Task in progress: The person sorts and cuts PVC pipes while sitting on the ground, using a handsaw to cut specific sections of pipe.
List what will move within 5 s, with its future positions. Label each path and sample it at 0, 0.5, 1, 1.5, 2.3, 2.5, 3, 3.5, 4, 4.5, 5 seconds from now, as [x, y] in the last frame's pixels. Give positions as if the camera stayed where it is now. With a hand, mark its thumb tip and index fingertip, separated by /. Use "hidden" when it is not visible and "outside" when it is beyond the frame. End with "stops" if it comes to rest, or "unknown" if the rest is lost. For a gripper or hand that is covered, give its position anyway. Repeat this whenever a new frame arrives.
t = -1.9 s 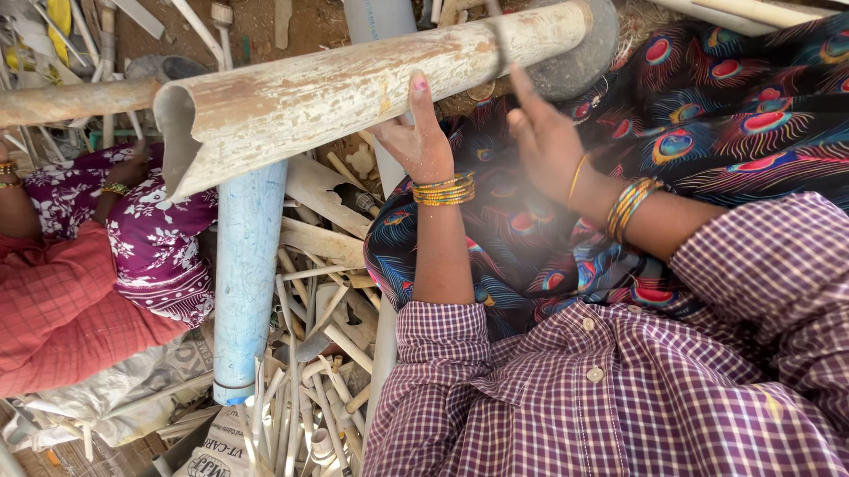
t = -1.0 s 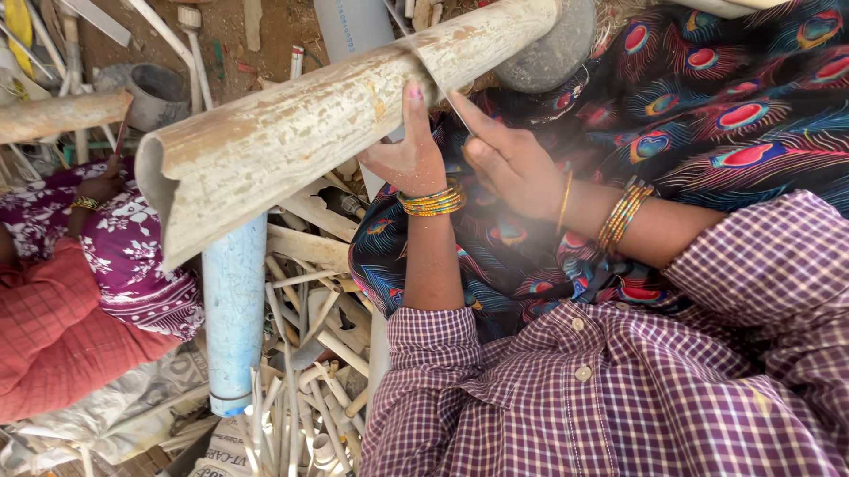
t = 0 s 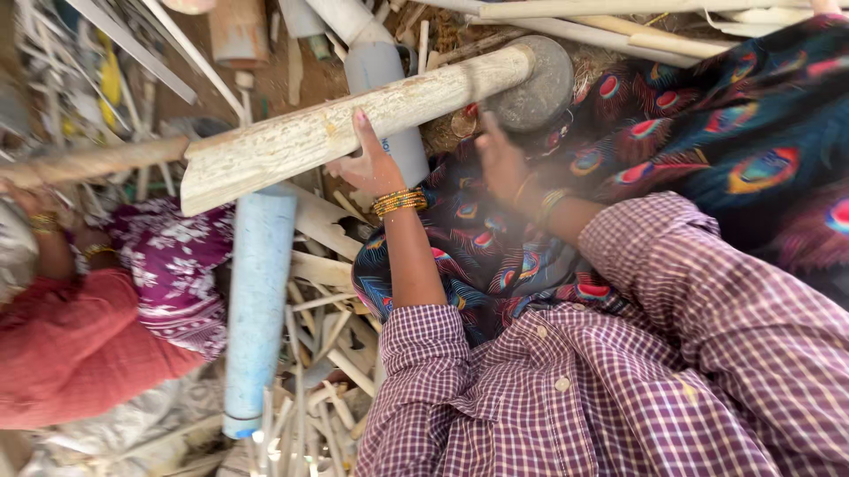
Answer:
stained cream PVC pipe: [361, 119] [363, 120] [363, 122] [356, 128] [383, 146] [369, 189] [280, 169] [327, 137] [364, 131] [360, 122] [361, 132]
long knife with green handle: [480, 113] [514, 110] [528, 132] [516, 123] [523, 111] [470, 135] [366, 170] [392, 177] [376, 178] [401, 157] [404, 154]
left hand: [363, 111]/[344, 122] [370, 111]/[320, 130] [398, 120]/[349, 117] [390, 124]/[335, 125] [372, 128]/[318, 93] [342, 141]/[261, 111] [229, 198]/[198, 149] [215, 243]/[203, 165] [216, 263]/[206, 181] [204, 221]/[229, 197] [216, 218]/[240, 190]
right hand: [486, 141]/[490, 114] [507, 129]/[519, 117] [512, 136]/[533, 121] [498, 150]/[519, 124] [508, 150]/[510, 147] [473, 163]/[472, 150] [396, 225]/[379, 169] [426, 220]/[412, 195] [426, 223]/[396, 155] [433, 205]/[420, 145] [429, 209]/[408, 165]

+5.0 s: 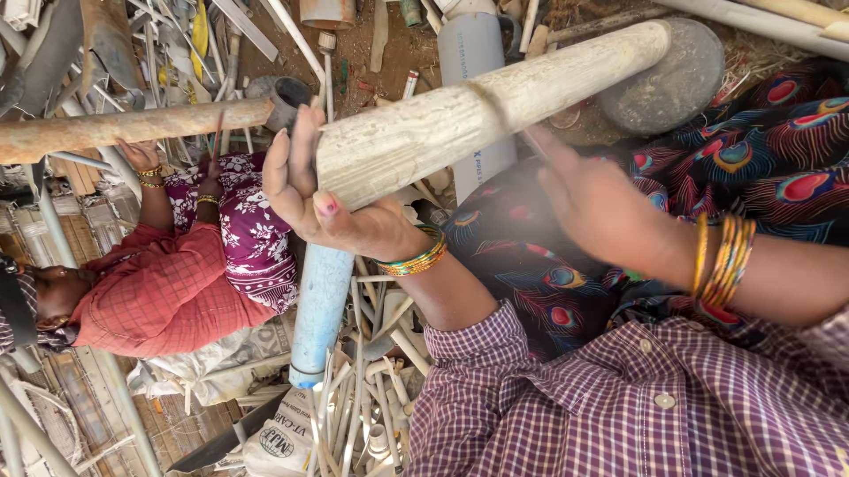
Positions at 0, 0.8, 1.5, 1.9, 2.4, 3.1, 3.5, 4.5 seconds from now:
stained cream PVC pipe: [494, 106] [496, 117] [496, 122] [478, 136] [412, 214] [379, 198] [394, 211] [462, 171]
long knife with green handle: [520, 133] [525, 153] [547, 204] [571, 158] [557, 174] [552, 160] [541, 205] [574, 175]
left hand: [326, 190]/[349, 160] [349, 192]/[361, 169] [343, 240]/[358, 224] [342, 252]/[351, 229] [447, 226]/[423, 229] [381, 202]/[383, 223] [362, 232]/[319, 206] [319, 200]/[312, 161]
right hand: [538, 197]/[523, 145] [538, 203]/[516, 142] [564, 234]/[551, 174] [574, 209]/[560, 173] [590, 256]/[566, 220] [563, 216]/[553, 197] [559, 245]/[546, 198] [582, 223]/[570, 171]

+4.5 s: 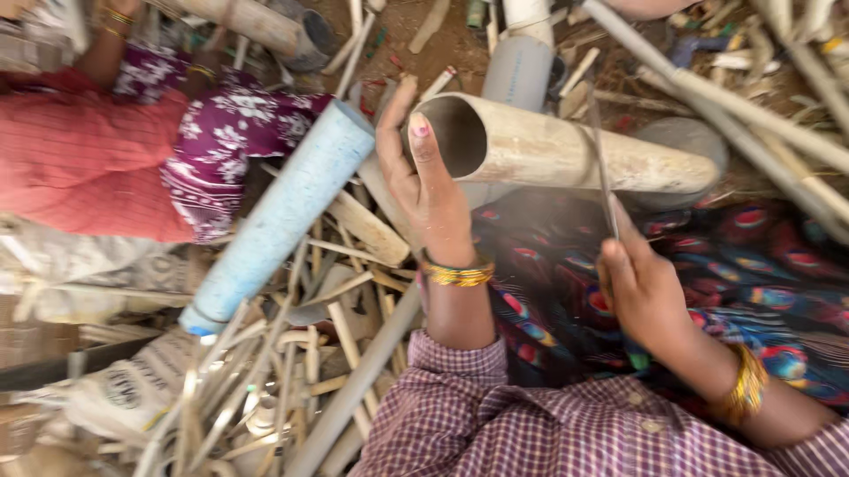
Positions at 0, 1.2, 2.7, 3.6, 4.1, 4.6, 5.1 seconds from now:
stained cream PVC pipe: [564, 151] [561, 149] [574, 140] [517, 109] [517, 96] [510, 97] [523, 100]
long knife with green handle: [609, 205] [557, 231] [584, 207] [589, 184] [612, 187] [598, 188] [580, 189]
left hand: [416, 122]/[405, 86] [476, 115]/[403, 81] [493, 138]/[410, 93] [507, 111]/[460, 89] [540, 105]/[492, 83] [537, 106]/[479, 84] [553, 107]/[503, 84]
right hand: [604, 249]/[603, 202] [574, 271]/[577, 216] [585, 251]/[565, 235] [593, 219]/[587, 183] [608, 204]/[599, 186] [594, 210]/[583, 190] [598, 210]/[585, 212]

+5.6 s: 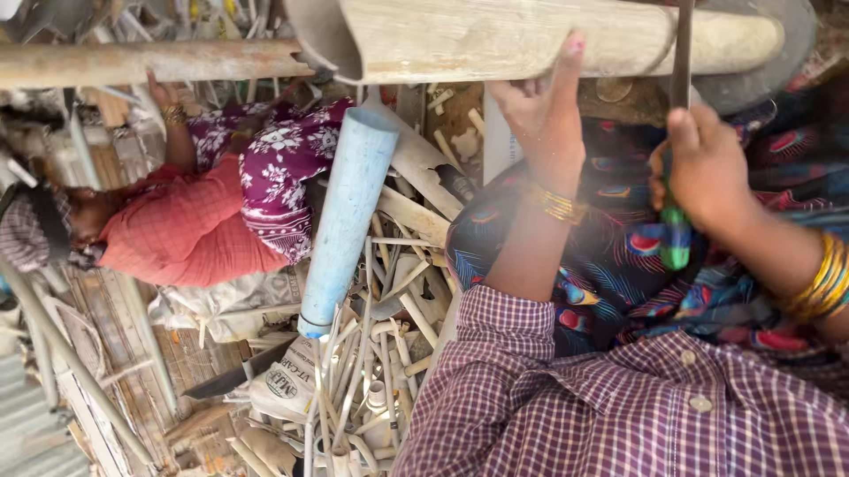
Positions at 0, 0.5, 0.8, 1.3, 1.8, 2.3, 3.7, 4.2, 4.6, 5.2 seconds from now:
stained cream PVC pipe: [544, 36] [507, 53] [520, 38] [490, 46] [494, 45] [497, 38] [481, 1] [471, 102] [503, 99] [503, 92]
long knife with green handle: [681, 99] [618, 115] [665, 103] [669, 114] [622, 121] [676, 99] [731, 62] [751, 60] [767, 58] [751, 36]
left hand: [570, 50]/[509, 39] [580, 44]/[539, 34] [597, 61]/[566, 41] [578, 48]/[487, 40] [570, 37]/[481, 39] [559, 33]/[465, 44] [615, 13]/[566, 1] [540, 73]/[535, 44] [528, 83]/[546, 45] [513, 87]/[536, 37]
right hand: [664, 123]/[655, 147] [634, 144]/[630, 127] [665, 120]/[652, 113] [655, 134]/[657, 97] [633, 157]/[628, 116] [660, 131]/[664, 90] [717, 81]/[711, 65] [725, 119]/[772, 32] [757, 114]/[822, 27] outside

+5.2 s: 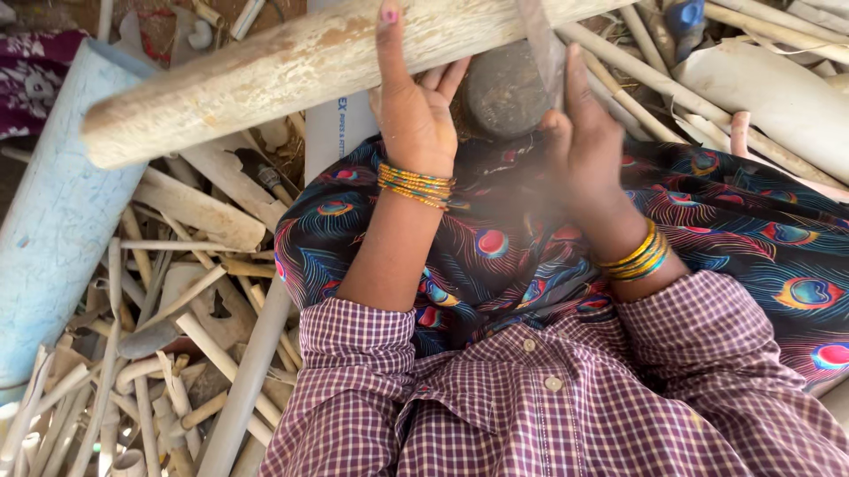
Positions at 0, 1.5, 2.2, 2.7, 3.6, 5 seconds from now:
stained cream PVC pipe: [365, 46] [675, 44] [571, 136] [587, 199] [481, 50] [513, 51]
long knife with green handle: [548, 66] outside outside [815, 96] [630, 85] [475, 149]
left hand: [388, 32]/[396, 11] [507, 59]/[589, 79] [608, 193]/[580, 183] [598, 263]/[579, 274] [466, 41]/[450, 40] [403, 60]/[391, 40]
right hand: [605, 88]/[637, 36] [825, 118]/outside [604, 168]/[593, 85] [655, 245]/[617, 155] [613, 133]/[607, 93] [481, 204]/[465, 130]

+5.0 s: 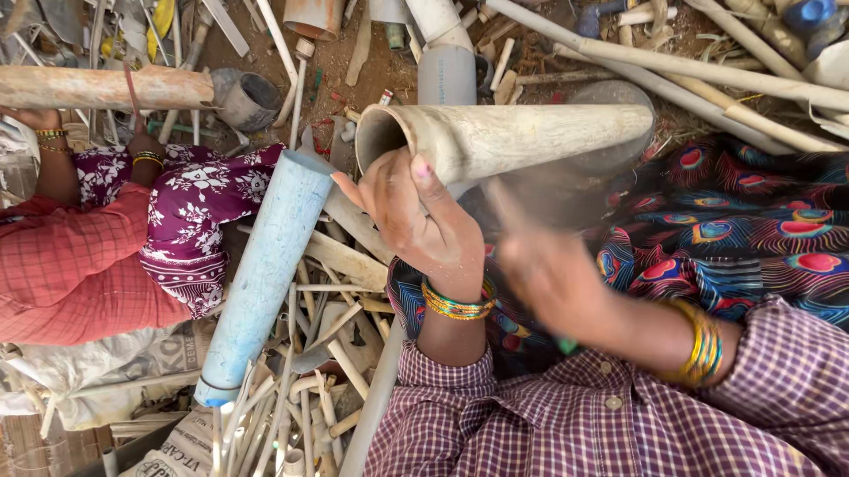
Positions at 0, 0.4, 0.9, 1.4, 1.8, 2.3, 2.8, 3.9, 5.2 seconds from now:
stained cream PVC pipe: [504, 138] [505, 140] [510, 123] [516, 122] [513, 123] [512, 109] [509, 109] [530, 105] hidden
long knife with green handle: [501, 205] [492, 179] [485, 186] [483, 184] [521, 154] [513, 169] [606, 147] [615, 165] [609, 189]
left hand: [418, 164]/[420, 145] [417, 165]/[413, 143] [423, 160]/[410, 126] [427, 158]/[395, 123] [424, 158]/[403, 124] [434, 144]/[415, 112] [426, 141]/[403, 112] [459, 120]/[434, 96] unknown
right hand: [508, 249]/[494, 190] [517, 250]/[498, 194] [513, 255]/[494, 195] [511, 248]/[496, 191] [536, 207]/[528, 155] [532, 214]/[537, 168] [595, 161]/[597, 133] [606, 162]/[609, 149] [609, 144]/[604, 162]

